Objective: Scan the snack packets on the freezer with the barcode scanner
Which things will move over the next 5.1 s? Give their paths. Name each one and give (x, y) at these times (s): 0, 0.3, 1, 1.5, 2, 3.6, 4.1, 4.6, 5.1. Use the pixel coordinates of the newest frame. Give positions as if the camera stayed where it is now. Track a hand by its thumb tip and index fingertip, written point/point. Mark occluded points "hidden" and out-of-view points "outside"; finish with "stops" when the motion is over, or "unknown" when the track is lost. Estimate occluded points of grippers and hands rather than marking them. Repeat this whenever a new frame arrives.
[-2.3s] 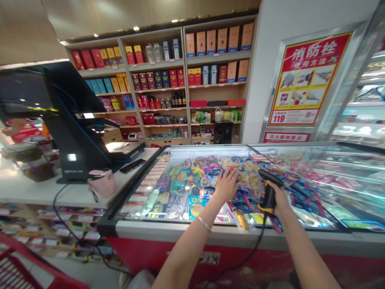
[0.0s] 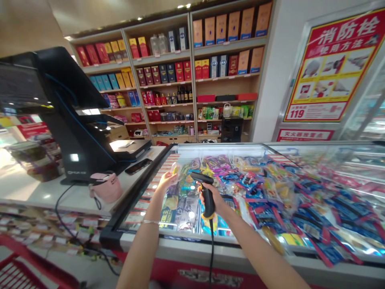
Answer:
black and yellow barcode scanner: (207, 193) (205, 194) (201, 197) (202, 198) (204, 196) (205, 200) (200, 196) (197, 187) (197, 187)
black smartphone: (138, 166) (138, 166) (138, 166) (138, 166) (138, 166) (138, 166) (146, 160) (191, 215) (223, 254)
left hand: (178, 174)/(176, 174) (180, 169)/(178, 168) (185, 171)/(180, 168) (186, 171)/(182, 168) (185, 171)/(183, 170) (145, 168)/(137, 165) (147, 171)/(137, 161) (178, 234)/(183, 196) (206, 275)/(197, 225)
right hand: (203, 182)/(199, 187) (201, 185)/(198, 189) (194, 191)/(197, 189) (195, 191)/(198, 189) (196, 188)/(198, 185) (199, 189)/(207, 196) (194, 179)/(198, 182) (193, 217)/(193, 202) (242, 268)/(234, 225)

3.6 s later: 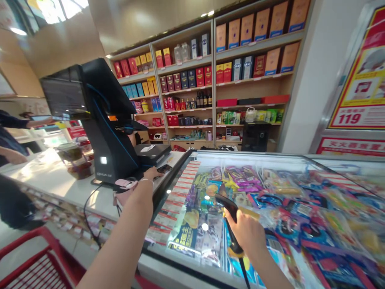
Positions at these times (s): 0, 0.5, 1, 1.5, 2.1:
black and yellow barcode scanner: (232, 223) (229, 221) (225, 207) stops
black smartphone: (164, 169) (167, 169) outside outside hidden
left hand: (164, 175)/(157, 171) (168, 180)/(159, 168) (210, 283)/(216, 228) outside/(240, 282) outside
right hand: (227, 210)/(236, 220) (224, 200)/(229, 204) (238, 272)/(231, 240) outside unknown

